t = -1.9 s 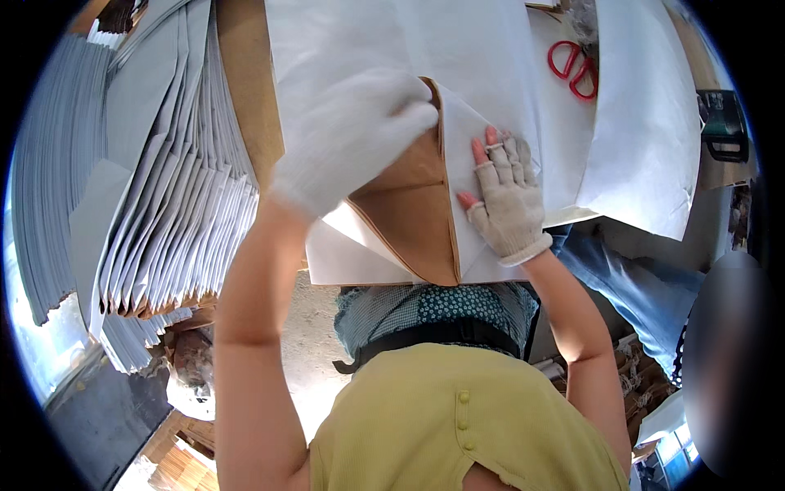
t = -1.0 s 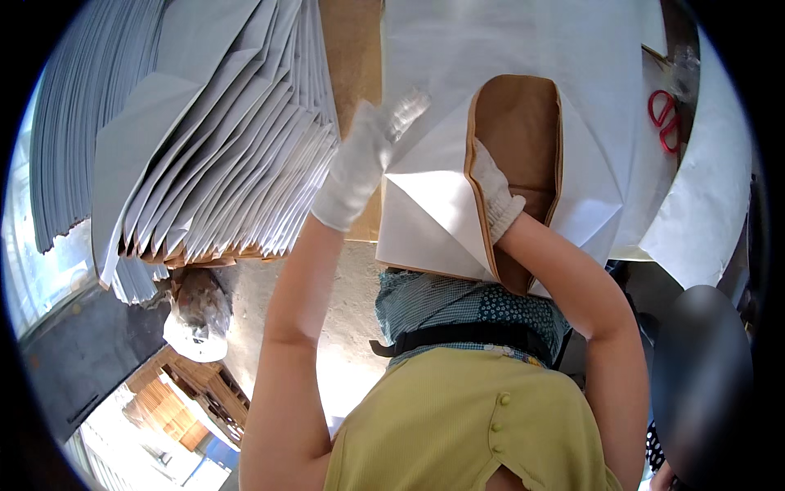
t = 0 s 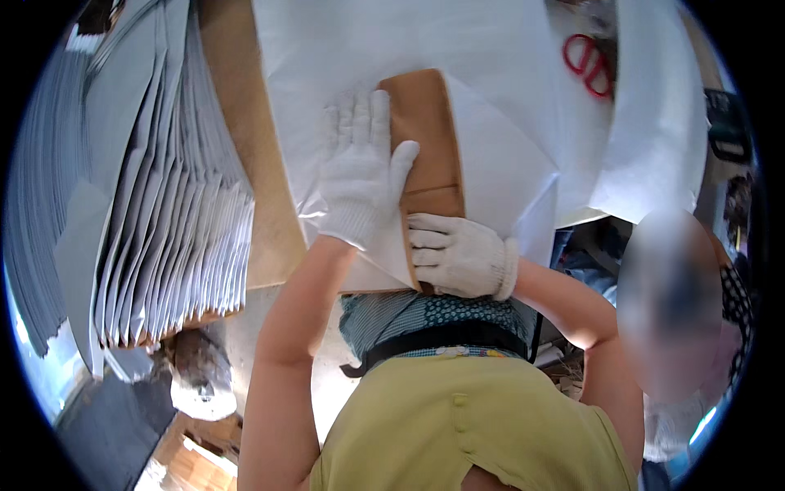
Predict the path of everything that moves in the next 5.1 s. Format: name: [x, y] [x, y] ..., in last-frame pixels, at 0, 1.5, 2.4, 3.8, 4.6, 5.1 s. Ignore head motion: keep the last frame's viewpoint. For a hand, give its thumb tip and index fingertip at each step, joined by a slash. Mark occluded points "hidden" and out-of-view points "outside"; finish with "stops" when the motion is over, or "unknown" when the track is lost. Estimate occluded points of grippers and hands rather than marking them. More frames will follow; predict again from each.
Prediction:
white paper bag with brown lining: [415, 141] [420, 66] stops
red-handled scissors: [592, 60] [583, 60] [721, 153] hidden hidden hidden
long white paper sheet: [654, 110] [654, 110] [654, 110] [654, 110] [697, 66] [704, 66]
left hand: [407, 150]/[370, 100] [394, 180]/[357, 129] [398, 181]/[360, 130] [383, 203]/[351, 153] [368, 193]/[342, 147] [371, 197]/[344, 149]
right hand: [437, 285]/[417, 268] [541, 72]/[539, 63] [730, 243]/[735, 253] [561, 179]/[558, 161] [751, 241]/[736, 197] unknown

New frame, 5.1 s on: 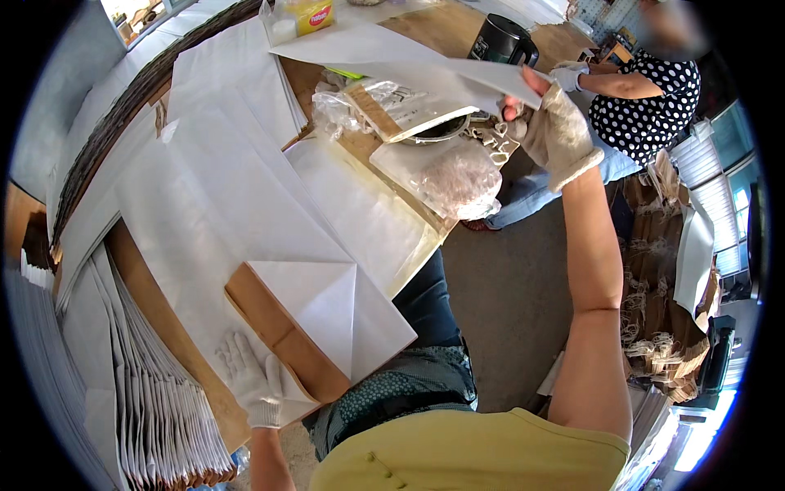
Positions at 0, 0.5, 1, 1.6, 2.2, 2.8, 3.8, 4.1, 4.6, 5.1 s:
white paper bag with brown lining: [260, 254] [260, 254] [260, 254] [253, 266] [206, 266] [219, 239] [238, 268] [242, 279] [244, 285] [244, 285]
long white paper sheet: [411, 59] [430, 41] [405, 88] [399, 113] stops
gray metal template plate: hidden hidden hidden hidden hidden hidden [415, 306] [521, 255] [295, 320] [295, 327]
left hand: [272, 359]/[237, 335] [274, 361]/[237, 336] [275, 356]/[239, 335] [209, 342]/[205, 348] [91, 322]/[102, 324] [167, 319]/[178, 332] [209, 342]/[215, 352] [242, 358]/[221, 348] [252, 384]/[234, 368] [244, 387]/[238, 381]
right hand: [545, 75]/[507, 70] [551, 65]/[509, 52] [493, 183]/[452, 160] [336, 230]/[336, 236] [297, 157]/[282, 164] [236, 221]/[245, 210] [458, 290]/[456, 282] [619, 193]/[608, 171] [347, 252]/[341, 244] [350, 264]/[342, 252]

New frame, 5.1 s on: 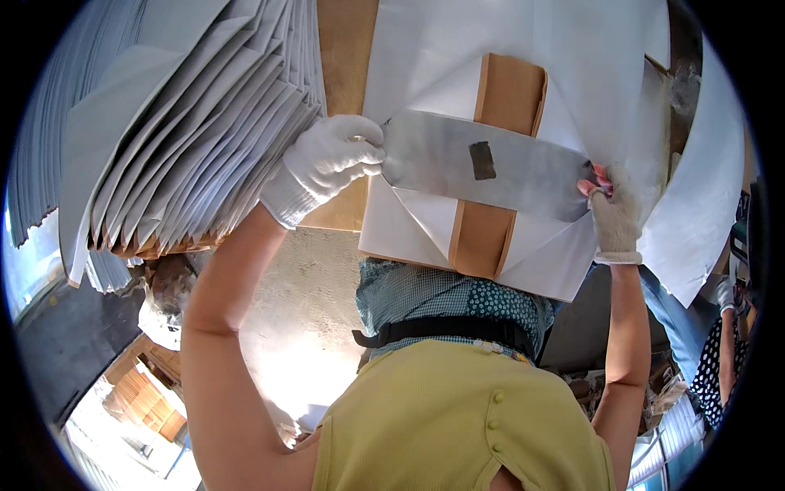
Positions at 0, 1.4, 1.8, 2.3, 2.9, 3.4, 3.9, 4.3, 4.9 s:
white paper bag with brown lining: [503, 110] [500, 139] [493, 121] [505, 99] [499, 49] outside [174, 35] stops
gray metal template plate: [486, 163] [475, 169] [475, 169] [475, 169] [472, 144] [581, 21] [533, 38] stops
clear plastic bag: [684, 92] [684, 92] [684, 92] [684, 92] [684, 92] [684, 92] [684, 92] [690, 67] hidden
left hand: [375, 167]/[379, 157] [464, 138]/[460, 115] [473, 180]/[485, 173] [478, 147]/[483, 112] [348, 139]/[367, 142] unknown
right hand: [591, 188]/[595, 170] [561, 191]/[574, 126] [554, 189]/[554, 157] [500, 144]/[504, 110] [553, 211]/[584, 169] [621, 142]/[625, 127] [646, 142]/[653, 123] [683, 83]/[686, 80] unknown

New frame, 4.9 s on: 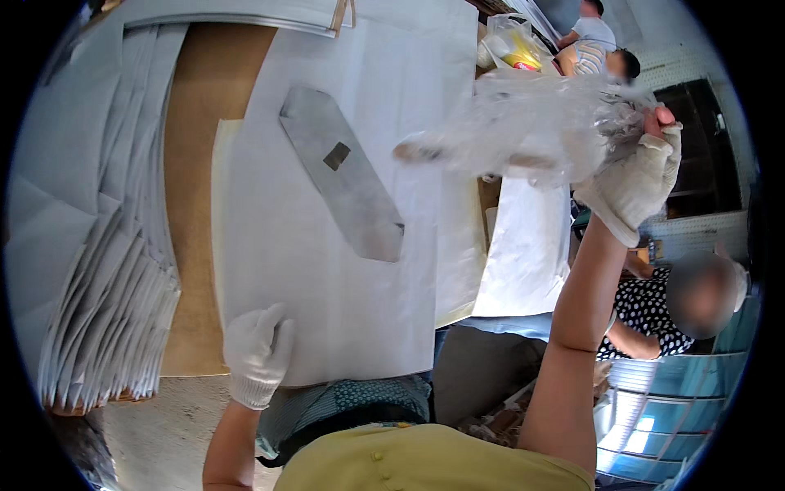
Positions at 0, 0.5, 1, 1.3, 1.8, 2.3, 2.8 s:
long white paper sheet: [530, 227] [530, 227] [530, 227] [530, 227] [530, 227] [530, 227] [549, 224]
clear plastic bag: [534, 129] [382, 294] [372, 344] [262, 214] [292, 216] [386, 245] [371, 234]
wooden-handled paintbrush: [472, 156] [341, 311] [411, 365] [466, 323] [529, 306] [540, 296] [613, 262]
left hand: [283, 328]/[280, 303] [275, 277]/[291, 254] [313, 287]/[315, 288] [201, 203]/[228, 195] [247, 202]/[220, 182] [462, 266]/[458, 231] [503, 217]/[490, 209]
right hand: [657, 126]/[655, 110] [452, 312]/[449, 296] [386, 370]/[388, 355] [463, 354]/[474, 347] [519, 333]/[520, 337] [530, 327]/[530, 322] [507, 319]/[506, 312]

